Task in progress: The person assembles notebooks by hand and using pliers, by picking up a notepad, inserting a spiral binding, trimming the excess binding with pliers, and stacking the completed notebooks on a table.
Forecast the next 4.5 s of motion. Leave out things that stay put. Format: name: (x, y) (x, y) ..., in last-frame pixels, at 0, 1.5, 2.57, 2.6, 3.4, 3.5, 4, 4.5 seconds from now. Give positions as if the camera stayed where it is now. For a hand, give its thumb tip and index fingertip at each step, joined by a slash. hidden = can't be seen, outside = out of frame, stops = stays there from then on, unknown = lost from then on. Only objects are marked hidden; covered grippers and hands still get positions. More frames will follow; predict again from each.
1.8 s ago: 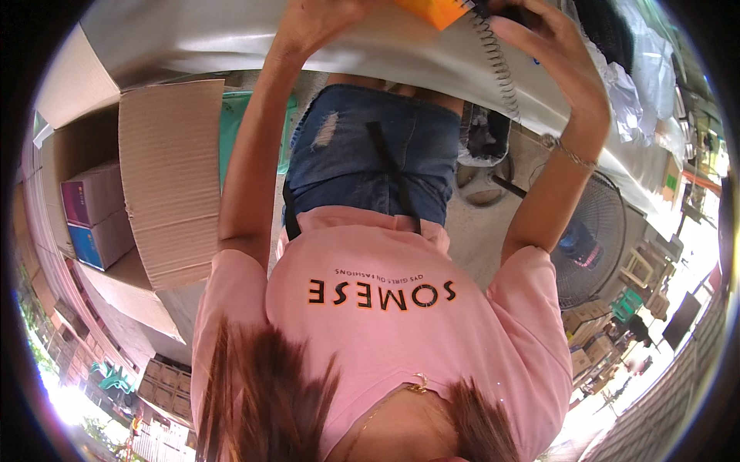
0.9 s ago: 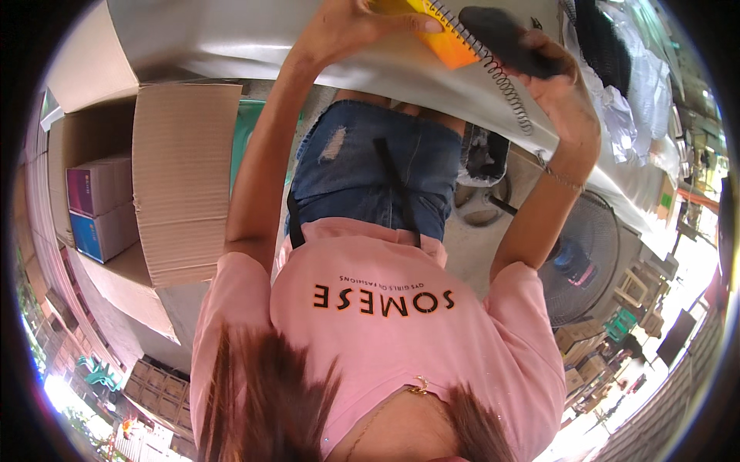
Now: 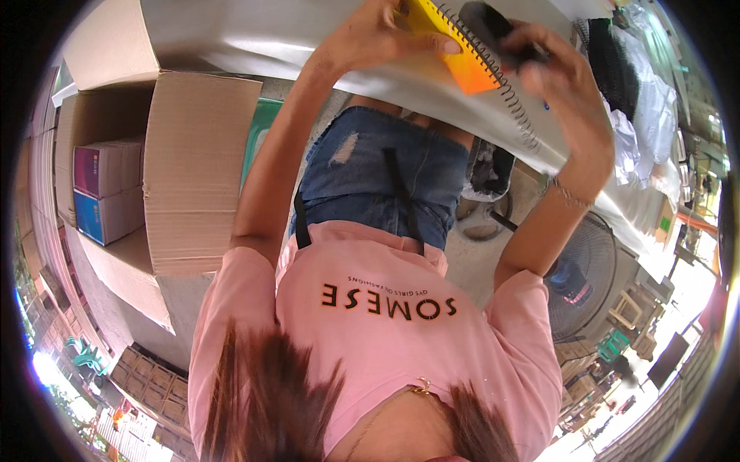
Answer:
yellow-orange notepad: (457, 49) (458, 26) (472, 28) (471, 25) hidden hidden hidden hidden
black spiral coil: (486, 60) (469, 6) (475, 7) (474, 1) hidden hidden hidden hidden
black rounded rubber pad: (495, 32) (521, 34) stops
blue-handled pliers: hidden (572, 89) (438, 77) (449, 67) (553, 74) stops
left hand: (445, 52)/outside (441, 5)/outside (408, 14)/outside (407, 14)/outside unknown
right hand: (524, 78)/(500, 46) (557, 85)/(578, 76) (452, 56)/(413, 37) (480, 43)/(415, 33) (543, 75)/(562, 64) stops

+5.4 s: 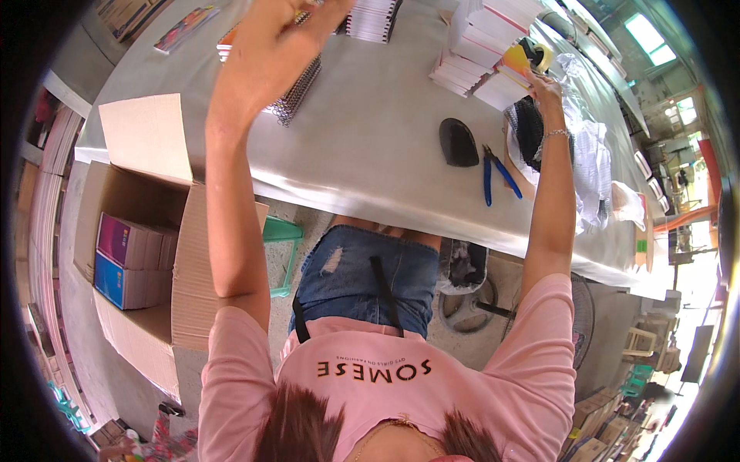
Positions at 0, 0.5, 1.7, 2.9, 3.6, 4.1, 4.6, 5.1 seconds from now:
yellow-orange notepad: (517, 60) (508, 113) (398, 157) (398, 152) (375, 141) (371, 141) stops
left hand: outside (474, 98)/(500, 86) (424, 175)/(407, 144) (421, 160)/(409, 142) (390, 133)/(385, 119) (389, 134)/(383, 119) stops
right hand: (521, 68)/(524, 76) (535, 141)/(538, 127) (603, 183)/(603, 182) (447, 172)/(448, 160) (413, 145)/(417, 140) (416, 148)/(415, 147) (418, 148)/(417, 148) (411, 146)/(412, 146)

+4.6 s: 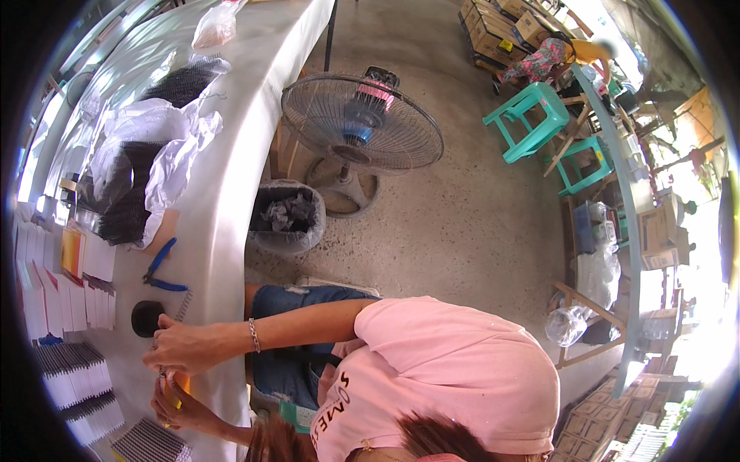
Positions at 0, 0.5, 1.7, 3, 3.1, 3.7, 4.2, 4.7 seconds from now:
black spiral coil: (183, 308) (183, 308) (182, 316) (186, 345) (188, 350) (182, 350) (192, 349) (185, 349)
black rounded rubber pad: (147, 319) (147, 319) (147, 319) (153, 318) (150, 330) (157, 337) (171, 356) (156, 355)
left hand: (167, 377)/(158, 379) (165, 376)/(156, 378) (175, 384)/(163, 382) (192, 384)/(165, 407) (189, 382)/(159, 409) (187, 378)/(151, 406) (190, 375)/(152, 395) (188, 380)/(152, 393)
right hand: (166, 372)/(166, 372) (167, 373)/(167, 370) (172, 381)/(168, 373) (177, 312)/(158, 313) (169, 336)/(152, 316) (174, 348)/(162, 320) (182, 344)/(172, 343) (166, 353)/(163, 337)

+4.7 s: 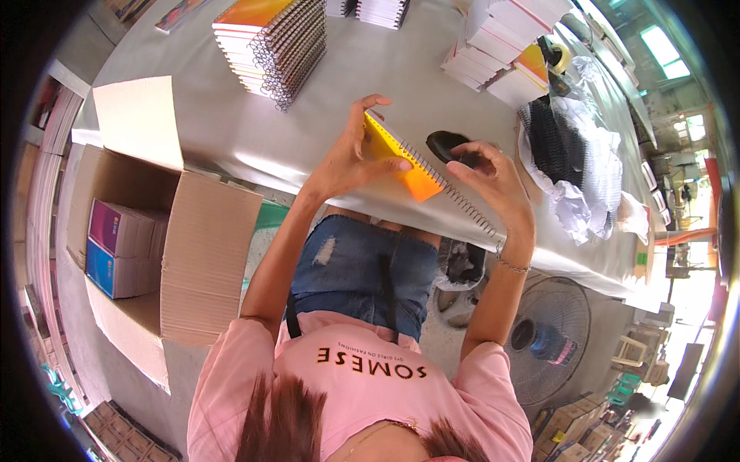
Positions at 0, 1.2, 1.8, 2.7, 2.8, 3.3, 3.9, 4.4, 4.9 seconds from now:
yellow-orange notepad: (405, 157) (404, 170) (418, 157) (419, 156) (420, 152) (423, 148) (427, 150) stops
black spiral coil: (451, 191) (414, 165) (424, 142) (426, 145) (423, 140) (423, 133) stops
black rounded rubber pad: (453, 150) (430, 152) (472, 140) stops
blue-handled pliers: (505, 182) (505, 182) (504, 171) (479, 174) (483, 178) (407, 179) (395, 174) stops
left hand: (409, 172)/(386, 101) (387, 153)/(392, 122) (399, 138)/(394, 131) (400, 146)/(398, 134) (399, 140)/(397, 128) (404, 142)/(402, 126) (393, 147)/(404, 128) (378, 148)/(402, 128) (380, 146)/(400, 128)
right hand: (453, 165)/(452, 155) (442, 168)/(435, 150) (490, 184)/(521, 162) (504, 180)/(480, 159) (504, 184)/(484, 160) (391, 209)/(424, 164) (382, 201)/(414, 161) (381, 202)/(409, 162) (382, 203)/(409, 165)

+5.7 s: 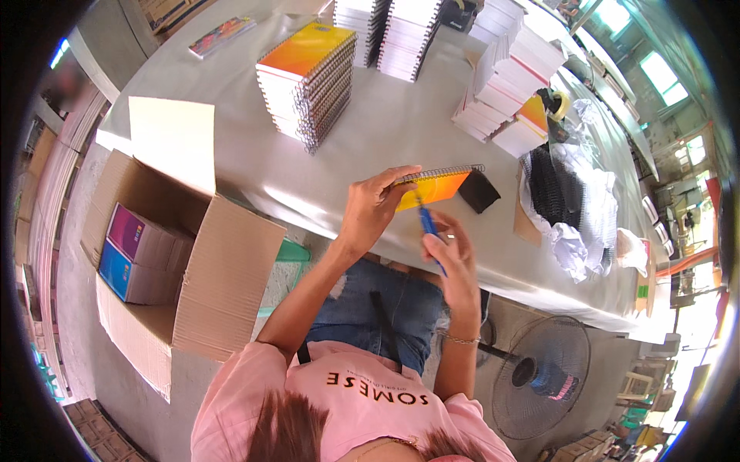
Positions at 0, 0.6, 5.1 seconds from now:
yellow-orange notepad: (435, 187) (307, 24) (306, 44)
black spiral coil: (437, 172) (288, 0) (330, 52)
blue-handled pliers: (428, 225) (510, 207) (504, 210)
left hand: (399, 188)/(411, 170) (268, 12)/(264, 17) unknown
right hand: (428, 238)/(432, 213) (497, 214)/(512, 208) (494, 211)/(503, 209)

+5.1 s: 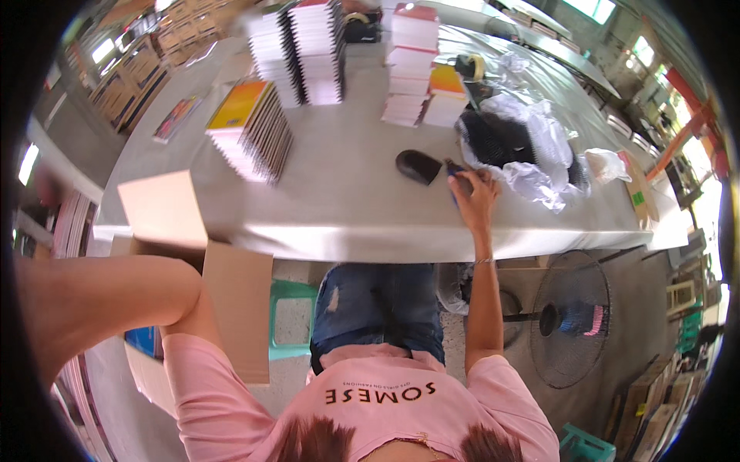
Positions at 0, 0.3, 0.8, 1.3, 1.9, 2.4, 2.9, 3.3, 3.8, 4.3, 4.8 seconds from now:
yellow-orange notepad: (447, 80) (447, 80) (447, 80) (447, 80) (447, 80) (447, 80) (447, 80) (450, 80) (458, 62) (407, 145) (378, 167)
left hand: (45, 174)/(45, 144) (169, 105)/(172, 86) (352, 134)/(355, 123) (343, 167)/(345, 153) (310, 215)/(307, 200) (310, 234)/(306, 218) (297, 257)/(292, 241) (288, 264)/(283, 247) (279, 258)/(271, 240) (368, 172)/(368, 143) (354, 184)/(368, 172)
right hand: (448, 181)/(457, 177) (445, 188)/(455, 182) (437, 188)/(448, 181) (442, 190)/(452, 183) (461, 186)/(464, 180) (462, 105)/(464, 102) (445, 91)/(456, 92) (448, 93)/(454, 100) (469, 87)/(475, 89) (425, 172)/(428, 163) (533, 160)/(537, 158)

